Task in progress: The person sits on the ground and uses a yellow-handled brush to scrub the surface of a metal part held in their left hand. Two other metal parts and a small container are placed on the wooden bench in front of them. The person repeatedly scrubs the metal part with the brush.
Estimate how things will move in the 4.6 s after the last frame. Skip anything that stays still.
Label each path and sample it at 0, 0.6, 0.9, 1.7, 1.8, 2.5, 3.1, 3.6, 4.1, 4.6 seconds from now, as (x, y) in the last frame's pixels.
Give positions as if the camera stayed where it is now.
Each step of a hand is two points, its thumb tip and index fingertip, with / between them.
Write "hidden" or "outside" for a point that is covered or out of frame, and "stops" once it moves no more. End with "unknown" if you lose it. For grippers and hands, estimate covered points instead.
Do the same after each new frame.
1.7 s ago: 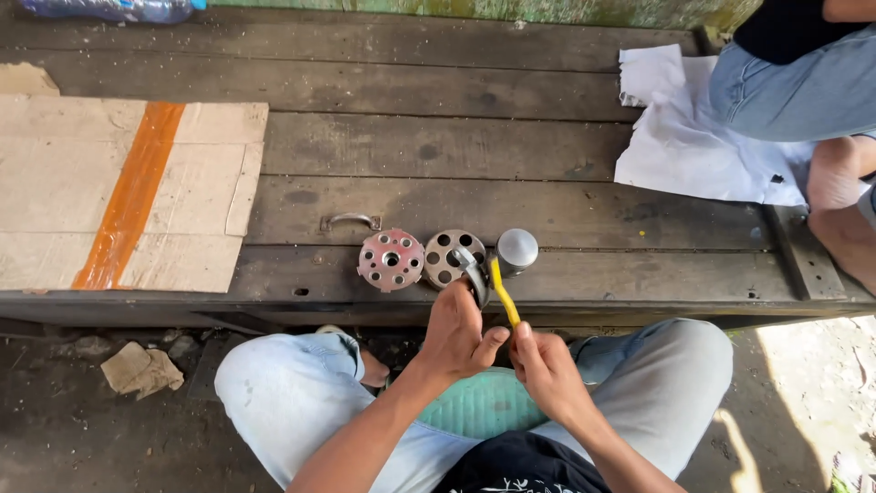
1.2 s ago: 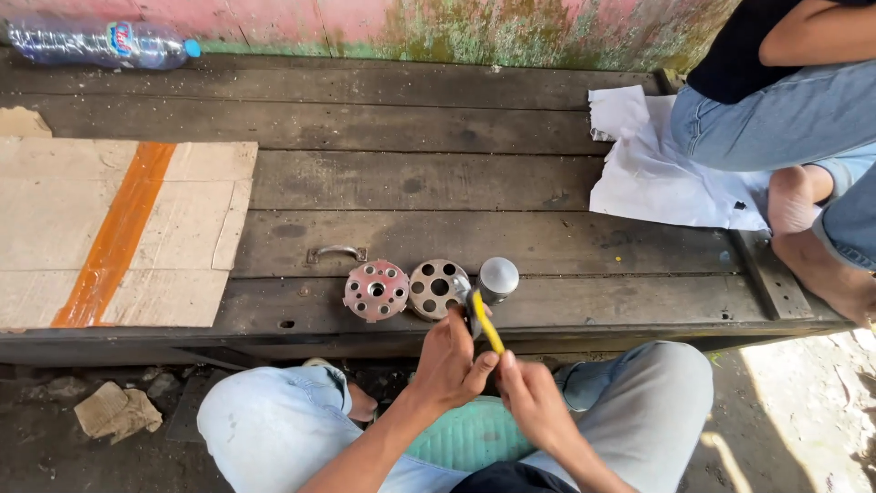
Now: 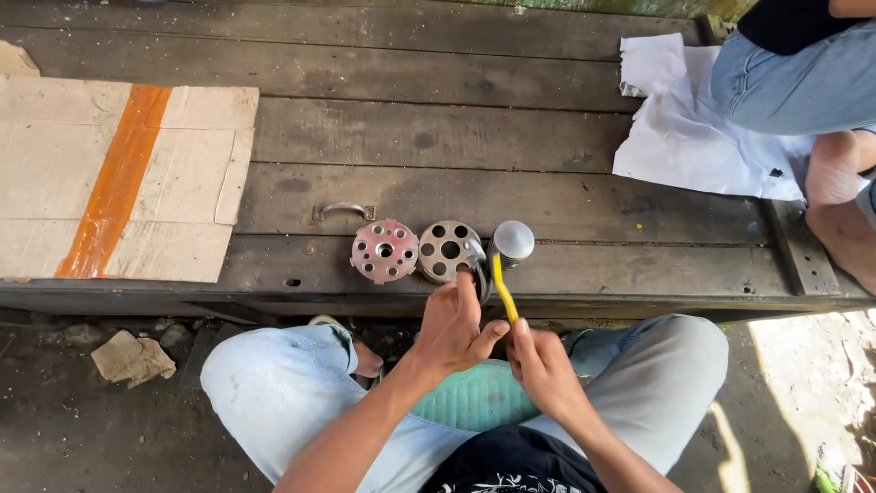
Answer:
yellow-handled brush: (506, 300) (511, 309) (507, 316) (507, 310) (525, 305) (500, 304) (502, 300) (497, 300) (490, 309) (484, 324)
round gray metal part: (479, 273) (479, 275) (479, 277) (481, 277) (486, 284) (475, 278) (475, 274) (475, 273) (461, 272) (447, 270)
left hand: (507, 327)/(472, 302) (506, 338)/(470, 308) (507, 347)/(471, 304) (508, 349)/(471, 307) (510, 356)/(478, 308) (505, 341)/(474, 298) (506, 342)/(467, 297) (496, 326)/(491, 275) (474, 279)/(477, 284) (457, 275)/(467, 280)
right hand: (518, 320)/(531, 363) (526, 333)/(540, 373) (525, 342)/(541, 382) (524, 335)/(534, 380) (540, 328)/(544, 373) (517, 327)/(525, 370) (517, 326)/(527, 375) (508, 322)/(516, 367) (497, 330)/(503, 370) (494, 346)/(500, 382)

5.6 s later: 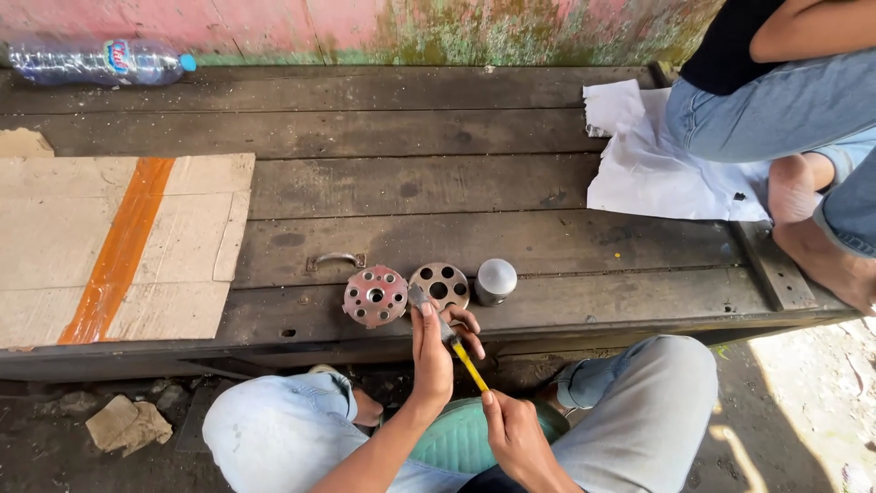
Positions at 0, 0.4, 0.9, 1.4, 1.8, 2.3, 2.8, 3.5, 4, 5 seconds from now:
yellow-handled brush: (472, 370) (471, 367) (475, 369) (475, 374) (479, 378) (471, 368) (466, 371) (483, 380) (483, 375) (506, 357)
round gray metal part: (435, 316) (434, 314) (442, 322) (442, 325) (437, 320) (427, 317) (435, 324) (430, 323) (439, 322) (473, 315)
left hand: (428, 304)/(447, 313) (429, 305)/(464, 325) (439, 313)/(482, 339) (438, 316)/(473, 334) (427, 305)/(445, 315) (406, 297)/(434, 304) (413, 300)/(436, 308) (406, 294)/(431, 304) (421, 297)/(442, 310) (470, 323)/(489, 319)
right hand: (486, 392)/(504, 425) (483, 389)/(499, 421) (488, 391)/(504, 425) (487, 395)/(495, 427) (492, 403)/(504, 439) (485, 391)/(500, 425) (481, 394)/(504, 428) (500, 396)/(521, 430) (503, 398)/(524, 433) (520, 379)/(532, 422)

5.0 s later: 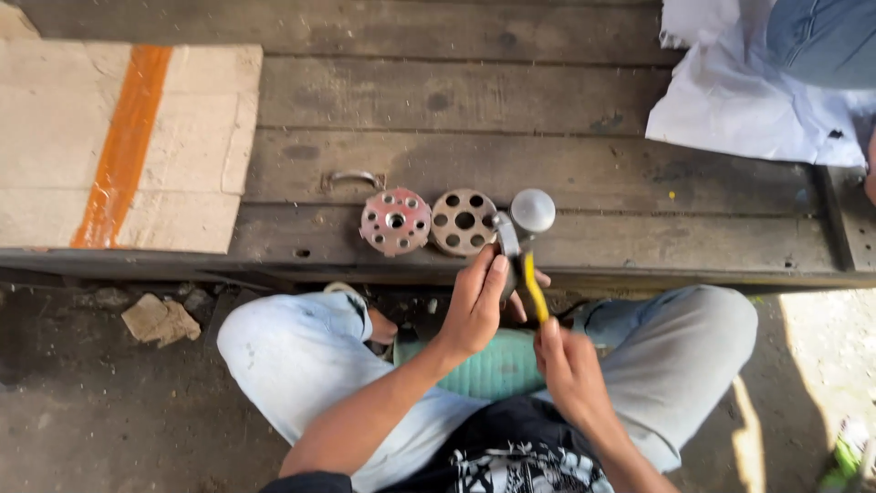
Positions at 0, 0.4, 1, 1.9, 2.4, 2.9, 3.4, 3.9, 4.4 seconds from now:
yellow-handled brush: (537, 296) (545, 275) (527, 269) (532, 275) (502, 297) (496, 309) (489, 305) (491, 307) (494, 323)
round gray metal part: (509, 251) (515, 251) (498, 256) (502, 253) (472, 237) (464, 245) (454, 253) (458, 258) (464, 263)
left hand: (506, 259)/(526, 256) (511, 270)/(525, 273) (496, 275)/(500, 271) (506, 269)/(521, 264) (467, 240)/(487, 242) (452, 238)/(475, 237) (430, 239)/(458, 236) (429, 236)/(458, 240) (438, 233)/(460, 240)
right hand: (550, 321)/(556, 364) (557, 301)/(574, 341) (540, 292)/(556, 332) (544, 298)/(550, 350) (514, 322)/(521, 367) (510, 336)/(523, 380) (504, 330)/(510, 371) (504, 330)/(514, 371) (510, 349)/(525, 385)

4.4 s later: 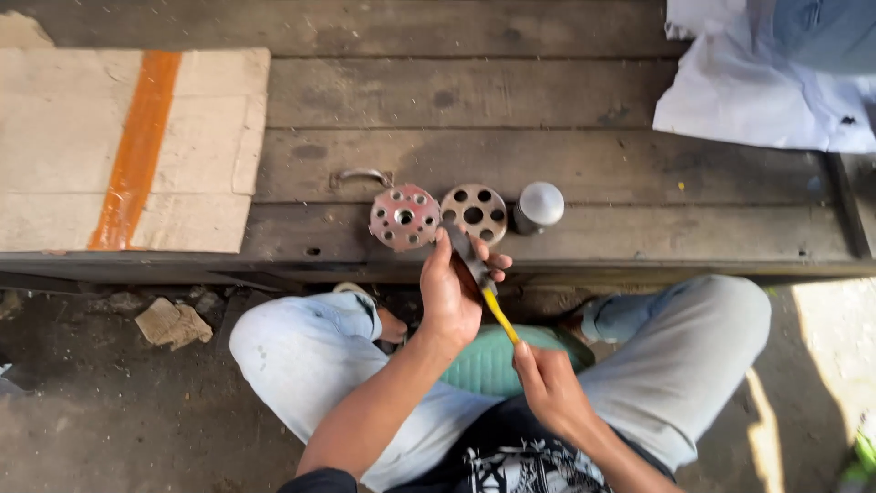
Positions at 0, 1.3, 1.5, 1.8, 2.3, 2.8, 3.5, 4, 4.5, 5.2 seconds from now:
yellow-handled brush: (502, 319) (516, 324) (518, 308) (523, 298) (535, 290) (534, 304) (539, 286) (544, 281) (533, 297) (538, 278)
round gray metal part: (469, 259) (476, 262) (490, 269) (500, 267) (516, 285) (512, 271) (515, 275) (525, 282) (510, 274) (520, 281)
left hand: (442, 230)/(465, 236) (458, 231)/(478, 237) (472, 237)/(498, 247) (486, 244)/(508, 253) (513, 257)/(535, 274) (510, 256)/(527, 275) (517, 265)/(535, 269) (530, 276)/(543, 286) (512, 264)/(530, 273) (526, 269)/(540, 280)
right hand: (519, 344)/(535, 380) (535, 348)/(545, 387) (538, 332)/(555, 371) (540, 321)/(554, 363) (553, 311)/(566, 349) (553, 326)/(565, 365) (555, 307)/(564, 346) (561, 303)/(571, 349) (547, 319)/(558, 360) (553, 301)/(558, 345)

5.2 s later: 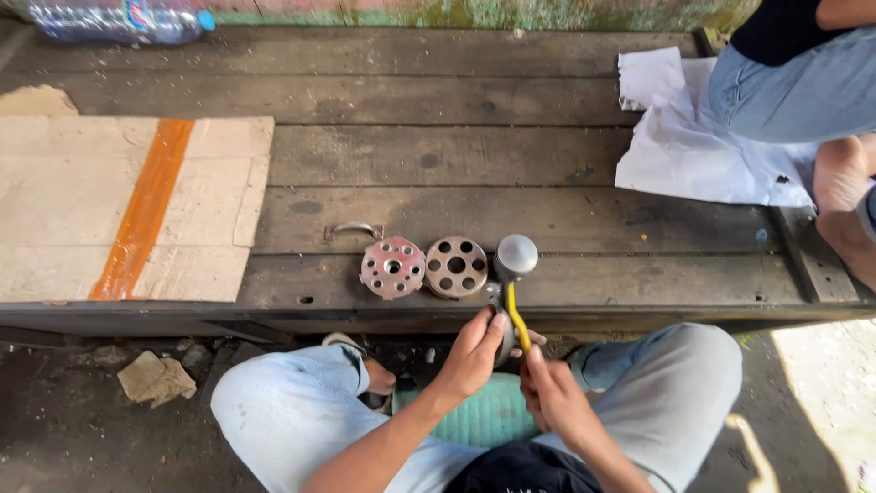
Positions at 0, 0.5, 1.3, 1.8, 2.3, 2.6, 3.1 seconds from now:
yellow-handled brush: (519, 325) (520, 325) (523, 328) (519, 332) (526, 346) (515, 347) (500, 353)
round gray metal part: (501, 326) (502, 320) (498, 313) (490, 304) (494, 305) (486, 306) (470, 298)
left hand: (506, 315)/(520, 326) (508, 324)/(504, 337) (502, 318)/(492, 336) (497, 312)/(491, 324) (505, 316)/(497, 329) (493, 310)/(497, 321) (470, 298)/(484, 309)
right hand: (534, 346)/(540, 389) (531, 347)/(543, 385) (536, 350)/(544, 387) (531, 355)/(540, 394) (537, 370)/(550, 409) (526, 370)/(537, 408) (510, 379)/(518, 420)

